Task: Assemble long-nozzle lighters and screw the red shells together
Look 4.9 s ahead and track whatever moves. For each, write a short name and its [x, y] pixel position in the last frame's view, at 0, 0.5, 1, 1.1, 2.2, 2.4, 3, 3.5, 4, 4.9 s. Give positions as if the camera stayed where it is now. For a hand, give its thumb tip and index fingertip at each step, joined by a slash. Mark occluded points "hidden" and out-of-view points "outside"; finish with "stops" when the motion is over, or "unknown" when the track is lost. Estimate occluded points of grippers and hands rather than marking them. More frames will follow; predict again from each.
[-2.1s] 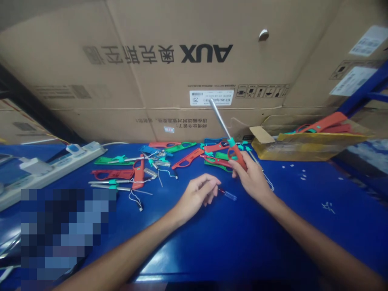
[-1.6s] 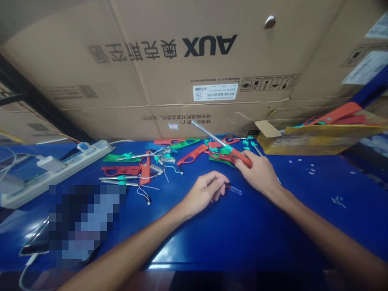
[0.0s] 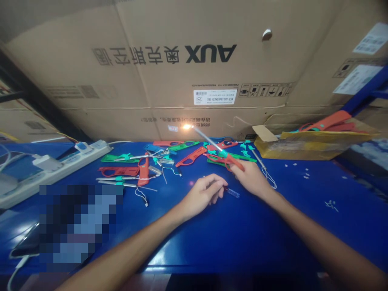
assembled red long-nozzle lighter: [225, 156] [237, 149] [246, 140] [250, 138] hidden hidden hidden hidden hidden hidden
red lighter shell half: [192, 157] [192, 157] [192, 157] [192, 157] [192, 157] [192, 157] [197, 155] [200, 157] stops
red lighter shell half: [224, 162] [224, 162] [224, 162] [224, 162] [224, 162] [224, 162] [226, 160] [230, 160] [234, 170] [241, 174]
left hand: [225, 180]/[227, 187] [225, 180]/[227, 186] [226, 181]/[227, 187] [226, 181]/[227, 187] [226, 181]/[228, 182] [218, 176]/[220, 170] [200, 171]/[202, 168] [203, 171]/[206, 162] [200, 171]/[201, 164] [209, 178]/[207, 178]
right hand: [230, 165]/[233, 173] [237, 156]/[245, 168] [243, 148]/[247, 160] [246, 146]/[250, 158] unknown

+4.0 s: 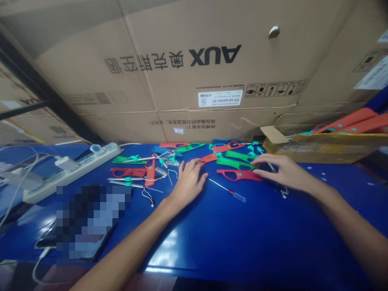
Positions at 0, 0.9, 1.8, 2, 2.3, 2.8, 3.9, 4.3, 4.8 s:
small screwdriver with clear handle: [231, 192] [229, 186] [229, 182] stops
red lighter shell half: [204, 160] [204, 161] [204, 161] [204, 161] [204, 161] [205, 164] [239, 203] [236, 203] [236, 203]
red lighter shell half: [240, 174] [248, 178] [248, 178] [248, 178] [248, 178] [248, 178] [243, 169] [246, 173] [246, 173]
green lighter shell half: [190, 148] [190, 148] [198, 155] [198, 156] [199, 160] [197, 158] stops
left hand: [205, 173]/[206, 166] [214, 181]/[212, 180] [194, 161]/[194, 160] [193, 164]/[197, 161] [192, 165]/[195, 158] [196, 163]/[195, 160] [232, 211]/[228, 207] [173, 163]/[183, 162] [171, 166]/[175, 166]
right hand: [255, 170]/[252, 167] [250, 167]/[247, 164] [245, 170]/[242, 166] [244, 171]/[240, 167] [244, 170]/[241, 167] [247, 171]/[243, 169] [240, 177]/[235, 174] stops

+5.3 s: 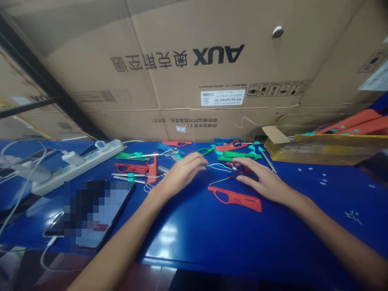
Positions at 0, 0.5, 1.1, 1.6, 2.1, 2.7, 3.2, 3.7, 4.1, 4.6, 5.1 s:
metal nozzle with wires and igniter: [197, 166] [209, 175] [203, 175] [214, 178] [219, 181] [219, 180] [218, 184] [219, 184] [219, 183] [213, 179] [209, 177]
left hand: [204, 167]/[209, 166] [217, 179]/[216, 176] [214, 175]/[214, 173] [218, 180]/[223, 172] [221, 184]/[228, 178] [222, 183]/[228, 177] [224, 188]/[227, 173] [223, 188]/[228, 184] [223, 188]/[229, 181] [216, 182]/[221, 177] [215, 179]/[217, 176]
right hand: [238, 177]/[231, 160] [236, 180]/[228, 171] [227, 199]/[222, 179] [235, 184]/[228, 169] [238, 182]/[231, 180] [234, 186]/[229, 181] [233, 188]/[227, 183] [235, 186]/[227, 182] [233, 184]/[227, 182] [242, 183]/[241, 183] [242, 184]/[238, 182]

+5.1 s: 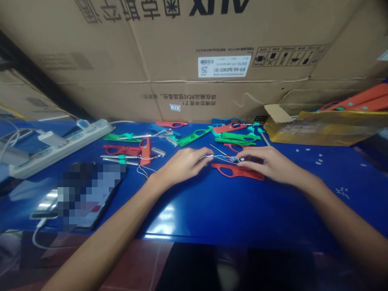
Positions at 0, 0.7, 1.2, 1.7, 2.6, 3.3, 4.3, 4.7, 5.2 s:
metal nozzle with wires and igniter: [206, 157] [204, 160] [204, 159] [206, 160] [210, 166] stops
left hand: [212, 160]/[214, 157] [217, 165]/[205, 165] [216, 161]/[202, 168] [215, 160]/[211, 158] [218, 168]/[218, 167] [217, 166]/[217, 167] [219, 168]/[219, 168] [218, 168]/[218, 168] [220, 167]/[223, 166]
right hand: [239, 164]/[235, 162] [235, 169]/[231, 170] [232, 177]/[229, 175] [237, 175]/[232, 175] [241, 179]/[244, 180] [238, 169]/[238, 169] [232, 164]/[233, 166] [231, 164]/[233, 165] [229, 165]/[230, 164]

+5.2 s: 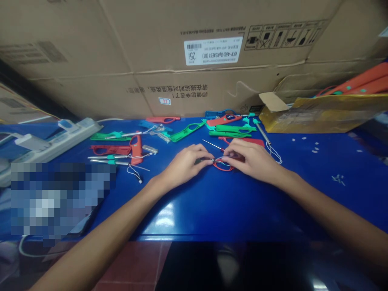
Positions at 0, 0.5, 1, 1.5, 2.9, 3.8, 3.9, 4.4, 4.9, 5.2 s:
right hand: [224, 159]/[225, 158] [220, 161]/[216, 161] [225, 160]/[217, 157] [240, 168]/[239, 167] [237, 158]/[237, 160] [235, 162]/[238, 162] [235, 162]/[239, 162] [235, 161]/[239, 162] [235, 163]/[239, 164] [234, 163]/[239, 165]

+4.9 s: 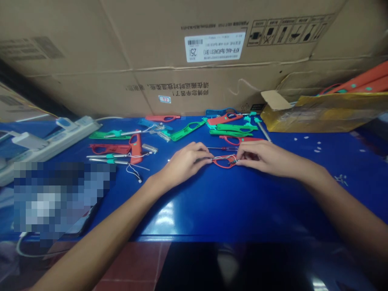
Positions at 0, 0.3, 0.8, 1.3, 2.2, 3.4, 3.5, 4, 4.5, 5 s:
left hand: [211, 161]/[216, 159] [211, 160]/[216, 158] [211, 160]/[212, 160] [209, 159]/[210, 159] [209, 161]/[211, 161] [210, 163]/[212, 158] [214, 163]/[214, 159] [219, 162]/[213, 163] stops
right hand: [236, 163]/[240, 163] [235, 163]/[240, 165] [235, 162]/[237, 165] [235, 163]/[236, 162] [229, 154]/[228, 155] [228, 157]/[229, 159] [228, 156]/[229, 157] [223, 158]/[227, 159] [223, 162]/[229, 162] [224, 160]/[229, 161]

